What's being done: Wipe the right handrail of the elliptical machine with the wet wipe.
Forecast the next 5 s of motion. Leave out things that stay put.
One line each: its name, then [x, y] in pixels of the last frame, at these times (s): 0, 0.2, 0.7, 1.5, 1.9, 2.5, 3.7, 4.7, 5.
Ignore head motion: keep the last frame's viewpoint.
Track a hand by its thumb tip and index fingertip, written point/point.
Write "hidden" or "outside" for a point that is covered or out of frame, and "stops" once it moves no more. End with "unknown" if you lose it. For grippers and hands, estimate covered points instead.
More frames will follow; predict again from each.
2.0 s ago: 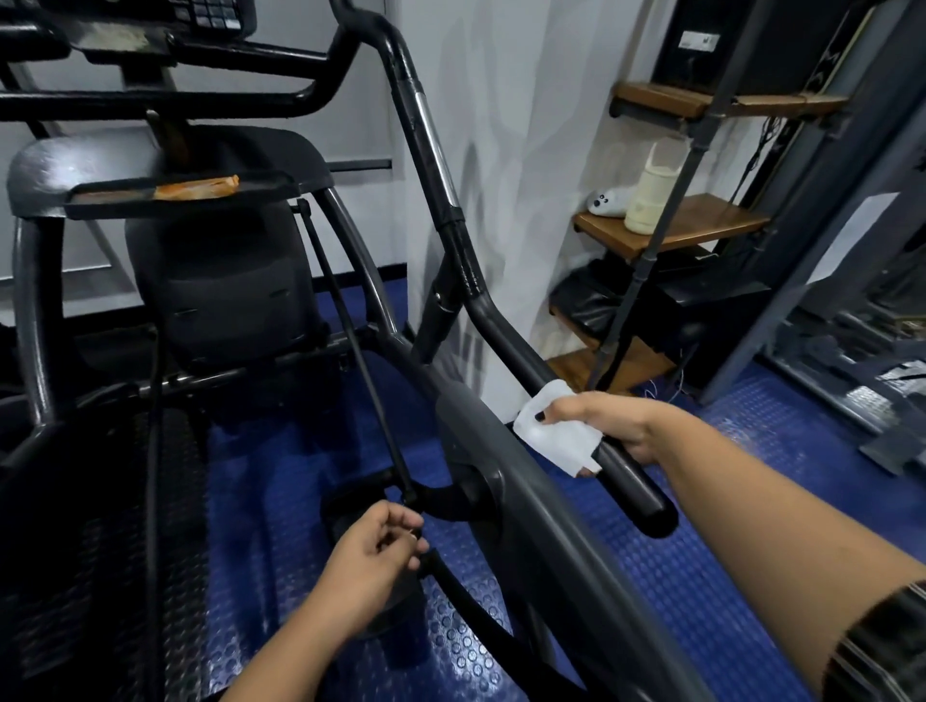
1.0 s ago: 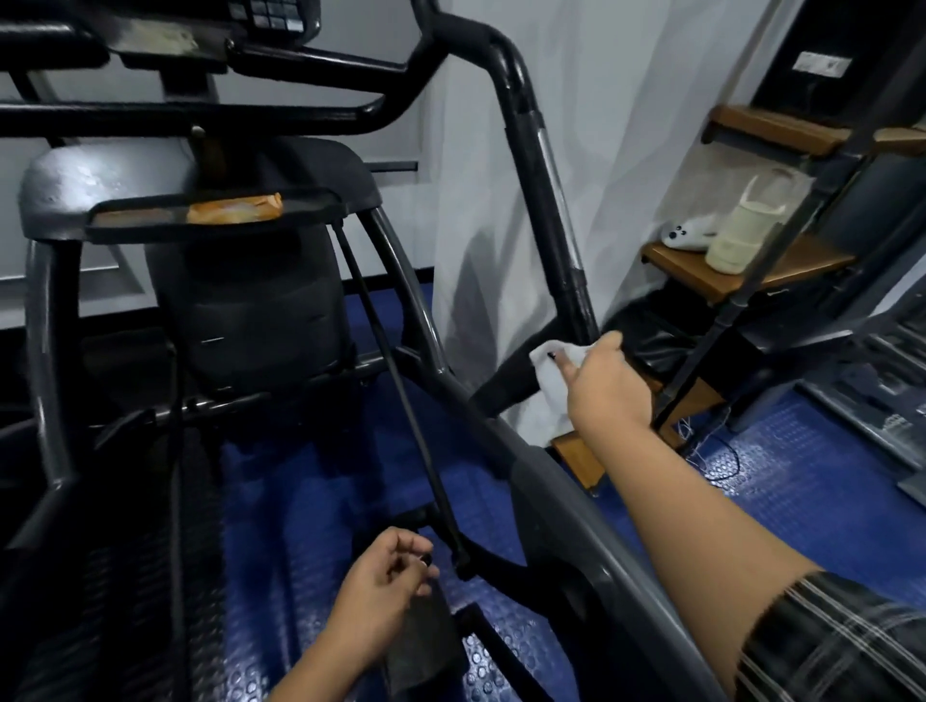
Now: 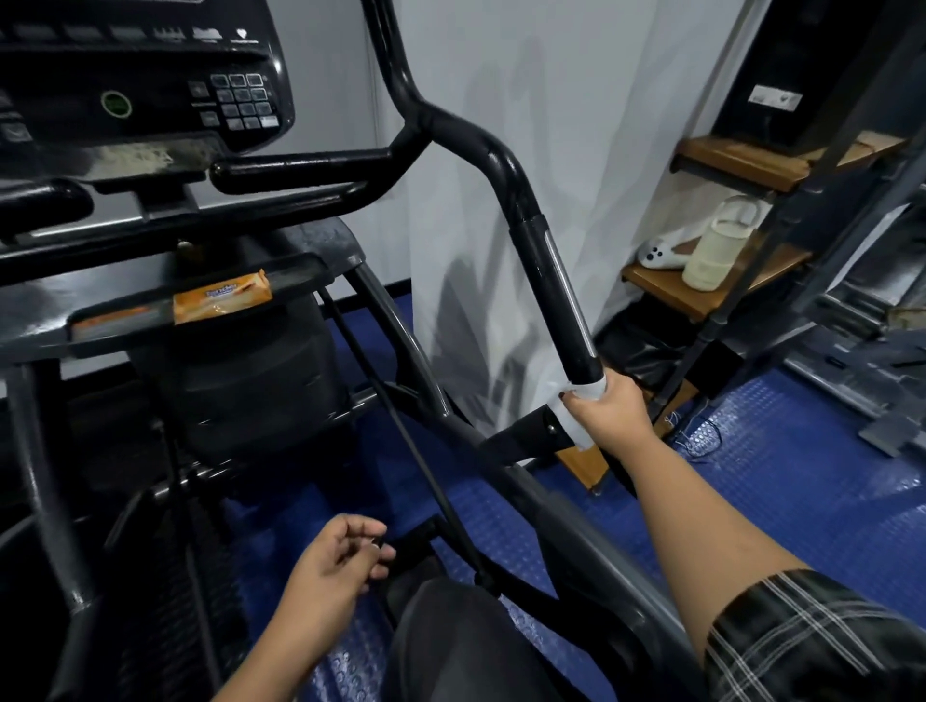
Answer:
white wet wipe: [574, 414] [576, 415] [581, 431] [573, 408] [567, 408] [587, 437] [572, 424] [602, 476] [604, 477]
left hand: [367, 549]/[378, 541] [359, 544]/[370, 536] [368, 530]/[379, 522] [383, 470]/[394, 463] [400, 421]/[412, 416] [418, 388]/[429, 383] [489, 492]/[506, 483] [512, 508]/[527, 496] [505, 494]/[519, 482]
right hand: [567, 396]/[572, 389] [566, 394]/[573, 388] [589, 433]/[615, 423] [560, 388]/[578, 384] [569, 399]/[594, 393] [578, 428]/[607, 426] [571, 413]/[598, 416] [603, 454]/[624, 453] [626, 480]/[629, 445]

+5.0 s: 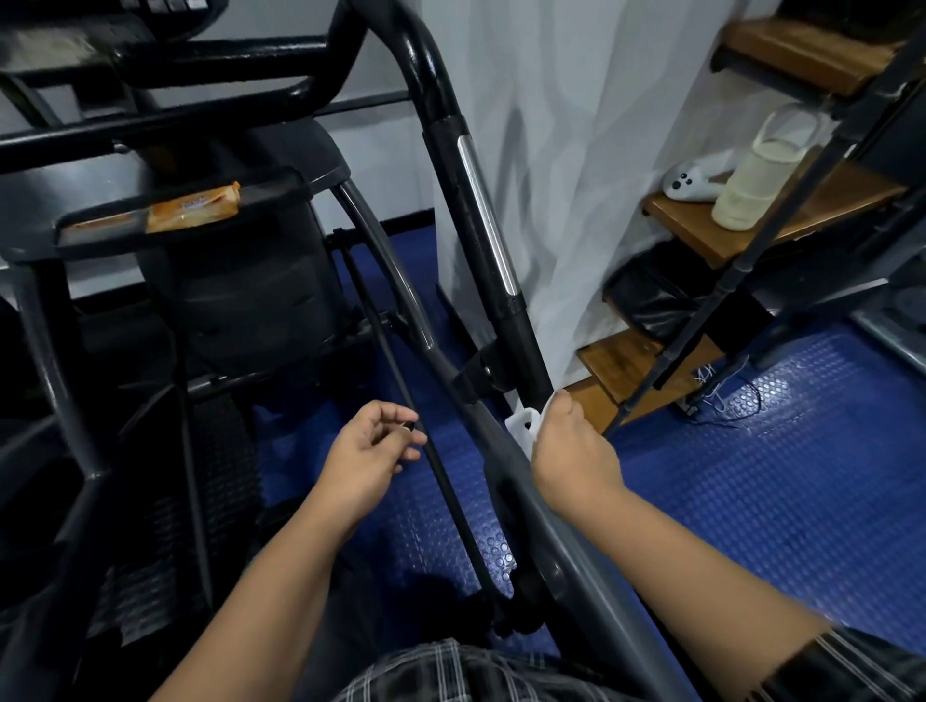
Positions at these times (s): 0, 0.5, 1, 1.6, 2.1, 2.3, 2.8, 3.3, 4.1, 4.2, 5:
white wet wipe: [524, 427] [494, 333] [478, 332] [570, 480] [537, 426] [586, 490] [516, 418] [685, 629] [556, 480] [533, 448] [508, 323]
left hand: [400, 430]/[414, 420] [378, 386]/[391, 381] [382, 354]/[395, 348] [441, 353]/[451, 347] [468, 382]/[494, 331] [486, 409]/[500, 333] [493, 415]/[501, 330] [453, 466]/[471, 424] [390, 478]/[403, 463] [386, 467]/[397, 454] [363, 409]/[372, 398]
right hand: [546, 433]/[560, 397] [491, 330]/[509, 323] [480, 317]/[517, 322] [559, 521]/[587, 495] [534, 475]/[561, 442] [597, 547]/[603, 515] [544, 425]/[562, 409] [687, 650]/[719, 663] [537, 450]/[579, 447] [519, 417]/[562, 418] [488, 311]/[517, 309]

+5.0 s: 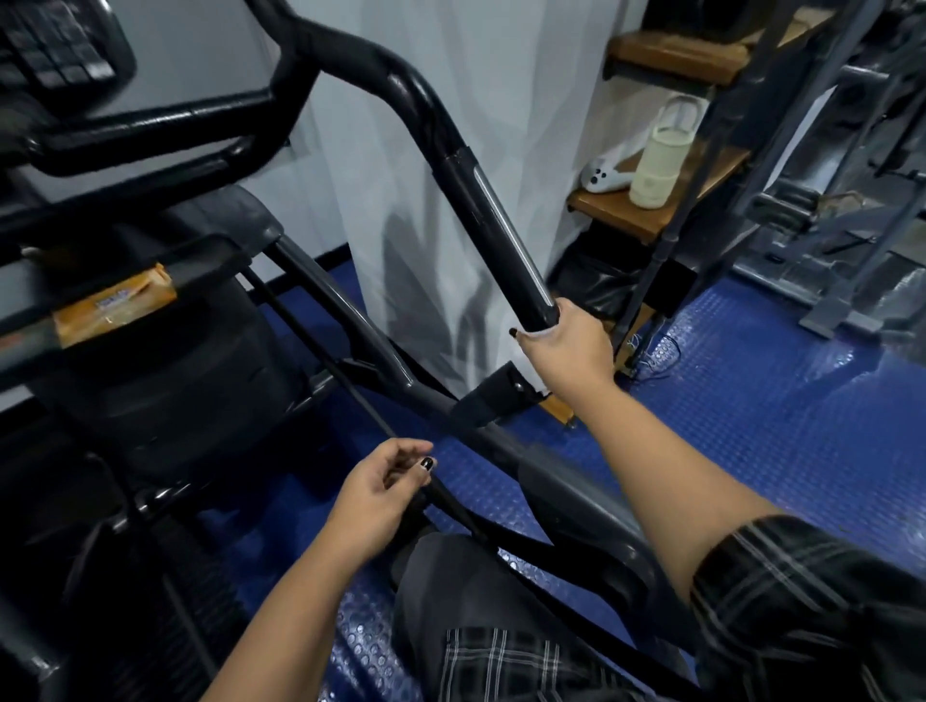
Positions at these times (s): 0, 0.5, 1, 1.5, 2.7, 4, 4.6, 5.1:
white wet wipe: [538, 336] [540, 366] [497, 277] [458, 222] [454, 217] [450, 191] [455, 206] [514, 304]
left hand: [424, 466]/[432, 451] [403, 410]/[412, 394] [402, 377]/[409, 361] [428, 425]/[434, 409] [472, 446]/[473, 430] [398, 351]/[407, 338] [421, 394]/[428, 378] [472, 451]/[480, 432]
right hand: [517, 330]/[540, 321] [516, 344]/[524, 327] [482, 270]/[513, 226] [428, 190]/[436, 216] [432, 209]/[434, 204] [449, 211]/[467, 172] [420, 189]/[425, 202] [494, 306]/[495, 298]

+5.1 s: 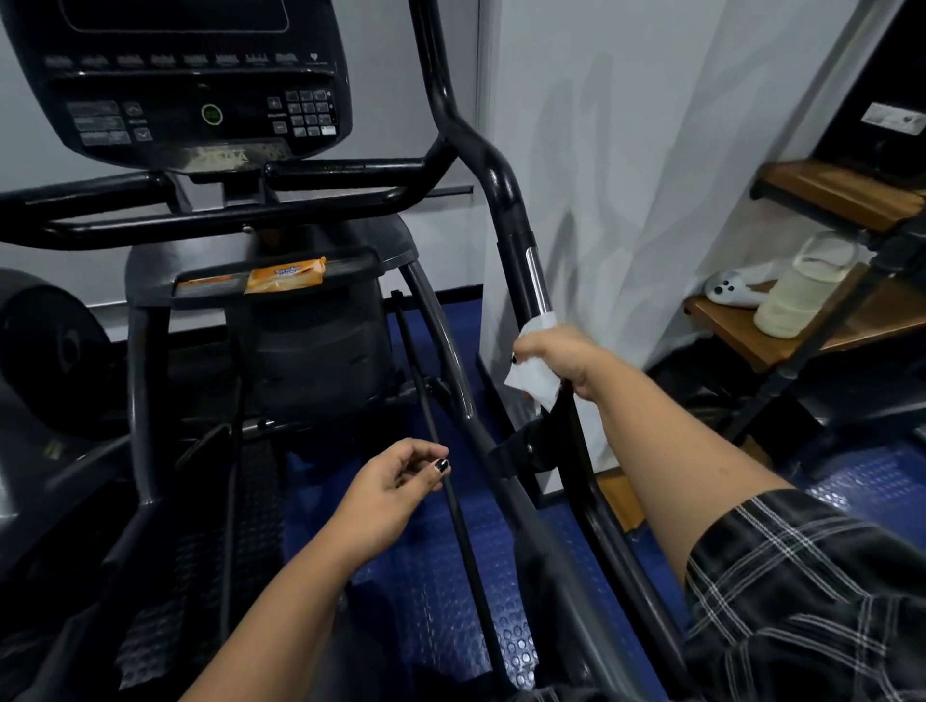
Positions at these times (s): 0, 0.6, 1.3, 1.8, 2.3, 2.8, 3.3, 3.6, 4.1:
white wet wipe: [535, 368] [548, 396] [503, 290] [510, 277] [512, 346] [505, 325] [519, 359] [532, 355] [493, 271]
left hand: [436, 468]/[449, 457] [445, 476]/[457, 462] [435, 406]/[447, 396] [423, 382]/[435, 372] [431, 399]/[443, 389] [442, 415]/[453, 405] [441, 432]/[452, 422] [439, 436]/[449, 423] [421, 406]/[430, 395]
right hand: [516, 363]/[521, 357] [534, 397]/[557, 388] [508, 269]/[516, 261] [470, 247]/[508, 255] [497, 299]/[553, 275] [493, 255]/[556, 217] [520, 349]/[557, 261] [516, 352]/[553, 342] [496, 244]/[506, 241]

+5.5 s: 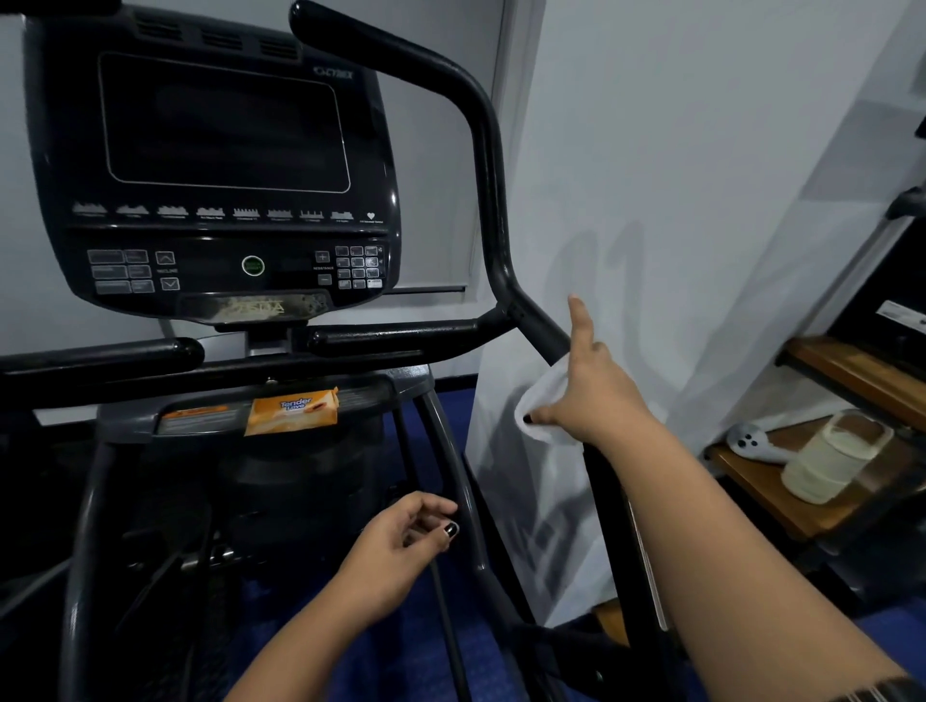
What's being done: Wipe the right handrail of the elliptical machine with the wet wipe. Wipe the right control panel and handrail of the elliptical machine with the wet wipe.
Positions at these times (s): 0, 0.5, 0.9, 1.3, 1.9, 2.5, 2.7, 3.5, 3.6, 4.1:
white wet wipe: [541, 405] [545, 405] [535, 372] [565, 410] [564, 412] [519, 353] [507, 337] [542, 338] [556, 351] [587, 402]
left hand: [449, 532]/[456, 514] [443, 522]/[451, 506] [441, 535]/[450, 518] [451, 532]/[464, 518] [475, 438]/[486, 421] [395, 254]/[402, 213] [389, 259]/[393, 209] [397, 266]/[399, 211] stops
right hand: [530, 416]/[577, 296] [556, 393]/[585, 383] [529, 366]/[540, 365] [563, 385]/[554, 412] [584, 416]/[603, 382] [532, 337]/[541, 321] [500, 307]/[515, 319] [559, 368]/[566, 340] [574, 376]/[581, 348] [583, 415]/[603, 392]

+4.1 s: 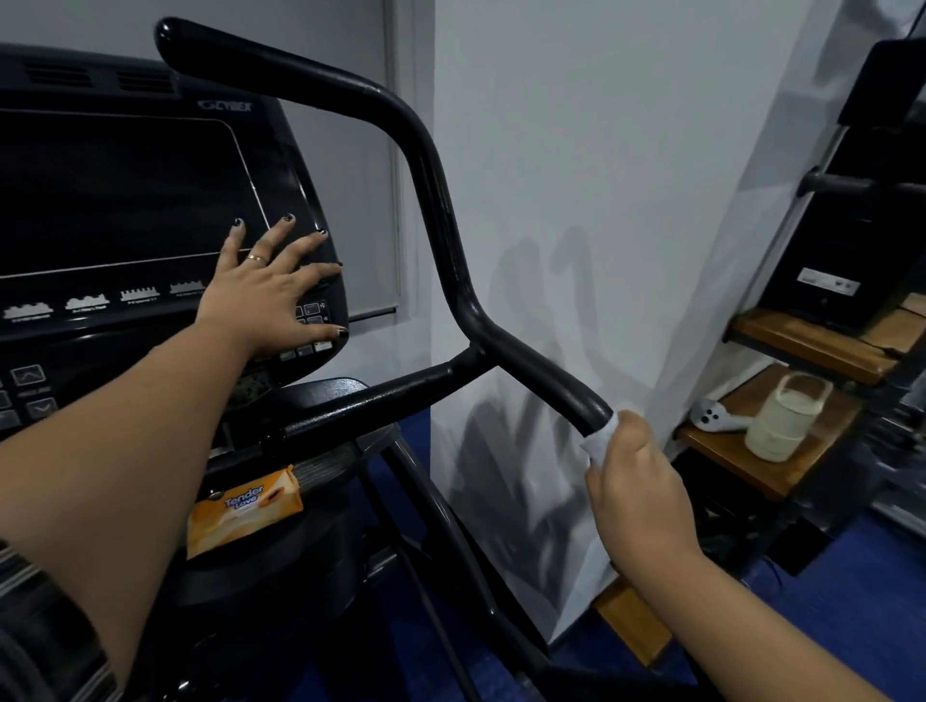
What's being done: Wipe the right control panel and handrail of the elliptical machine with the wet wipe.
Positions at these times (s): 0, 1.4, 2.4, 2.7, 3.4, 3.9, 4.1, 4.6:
white wet wipe: [599, 440] [451, 322] [462, 329] [444, 299] [406, 158] [461, 311] [477, 335] [459, 326]
right hand: [600, 455]/[614, 425] [432, 310]/[443, 299] [455, 343]/[453, 341] [427, 296]/[437, 288] [411, 145]/[431, 161] [448, 290]/[458, 299] [459, 323]/[464, 323] [436, 313]/[442, 324]

